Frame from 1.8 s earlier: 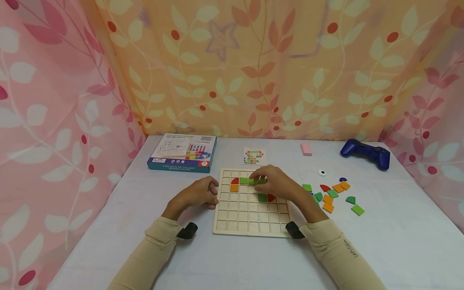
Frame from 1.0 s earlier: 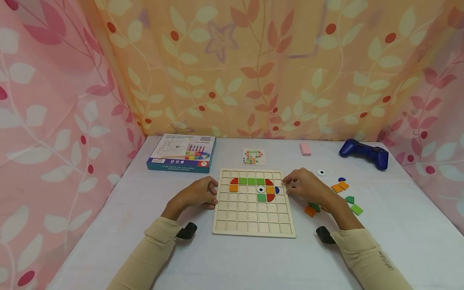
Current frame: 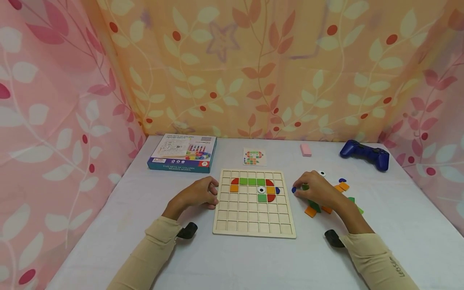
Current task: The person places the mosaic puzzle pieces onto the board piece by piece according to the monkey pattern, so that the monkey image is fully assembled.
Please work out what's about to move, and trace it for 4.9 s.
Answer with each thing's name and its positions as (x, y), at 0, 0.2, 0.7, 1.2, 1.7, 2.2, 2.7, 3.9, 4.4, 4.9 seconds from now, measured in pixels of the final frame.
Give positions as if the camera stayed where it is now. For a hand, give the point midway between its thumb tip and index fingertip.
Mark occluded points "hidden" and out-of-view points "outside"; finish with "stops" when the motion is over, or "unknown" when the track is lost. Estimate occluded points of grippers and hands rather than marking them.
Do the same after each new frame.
blue semicircle tile: (294, 190) (292, 190) (279, 185) (259, 183) (243, 185) (230, 187) stops
right hand: (293, 191) (292, 190) (279, 186) (258, 185) (241, 187) (228, 190) (225, 190) (231, 187) (254, 186) (277, 181)

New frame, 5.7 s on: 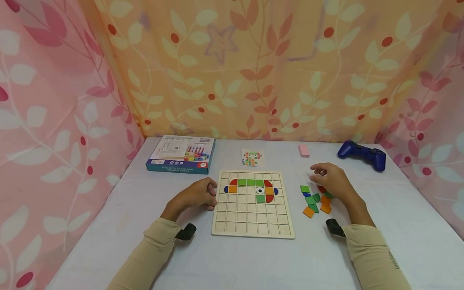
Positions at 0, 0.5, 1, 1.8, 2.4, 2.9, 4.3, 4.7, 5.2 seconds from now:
white eye tile: (320, 174) (321, 174) (319, 176) (305, 177) (285, 180) (269, 183) (242, 188) stops
right hand: (310, 174) (316, 176) (316, 178) (303, 179) (282, 182) (265, 187) (240, 191) stops

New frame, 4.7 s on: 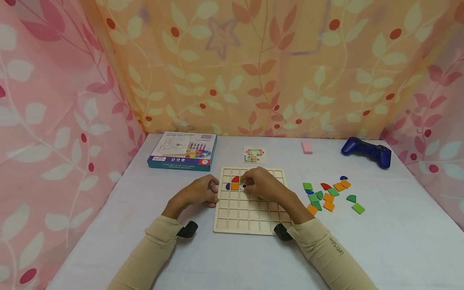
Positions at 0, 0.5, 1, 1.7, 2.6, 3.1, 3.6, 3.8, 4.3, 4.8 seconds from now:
red quarter-circle tile: (326, 186) (326, 186) (326, 186) hidden (324, 185) (321, 183) (315, 181) (316, 181) (307, 180) (288, 182)
right hand: (242, 187) (242, 187) (260, 183) (301, 179) (322, 185) (320, 184) (314, 181) (313, 183) (305, 182) (285, 183)

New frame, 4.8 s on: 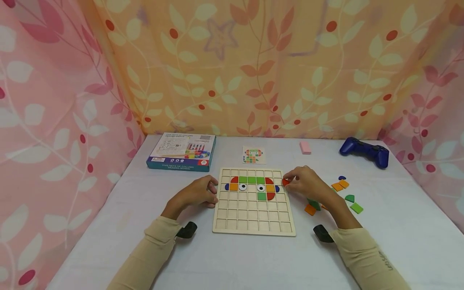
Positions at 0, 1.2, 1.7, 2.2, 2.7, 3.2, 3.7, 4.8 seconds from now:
red quarter-circle tile: (286, 182) (242, 190) (234, 194) stops
right hand: (284, 183) (239, 194) (232, 196) (231, 196) (230, 196) (233, 195) (253, 192) (302, 180)

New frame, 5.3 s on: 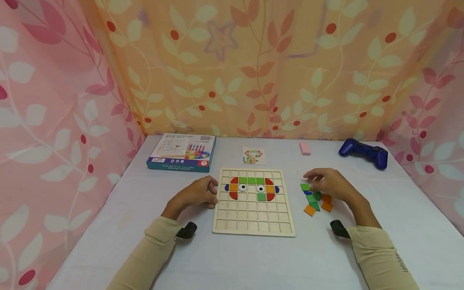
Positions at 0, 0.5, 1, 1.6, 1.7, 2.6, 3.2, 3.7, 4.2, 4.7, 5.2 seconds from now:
light green square tile: (305, 187) (305, 186) (302, 187) (302, 184) (298, 184) (261, 192) (245, 194) stops
right hand: (307, 184) (305, 187) (302, 188) (301, 186) (297, 185) (261, 194) (244, 196) (241, 197) (247, 194) (276, 186) (305, 181)

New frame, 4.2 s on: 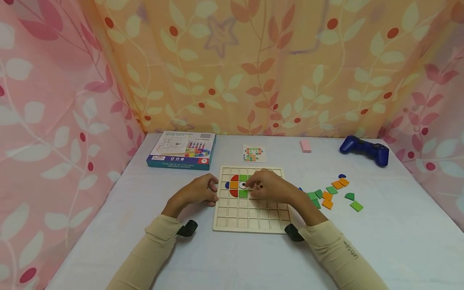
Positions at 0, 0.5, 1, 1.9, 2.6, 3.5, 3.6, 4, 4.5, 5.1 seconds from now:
orange square tile: (344, 182) (344, 182) (344, 182) (344, 182) (346, 183) (332, 178) (326, 179) (303, 181) (283, 187) (264, 196)
right hand: (247, 192) (276, 184) (306, 179) (342, 181) (347, 183) (330, 179) (324, 180) (300, 183) (281, 188) (261, 199)

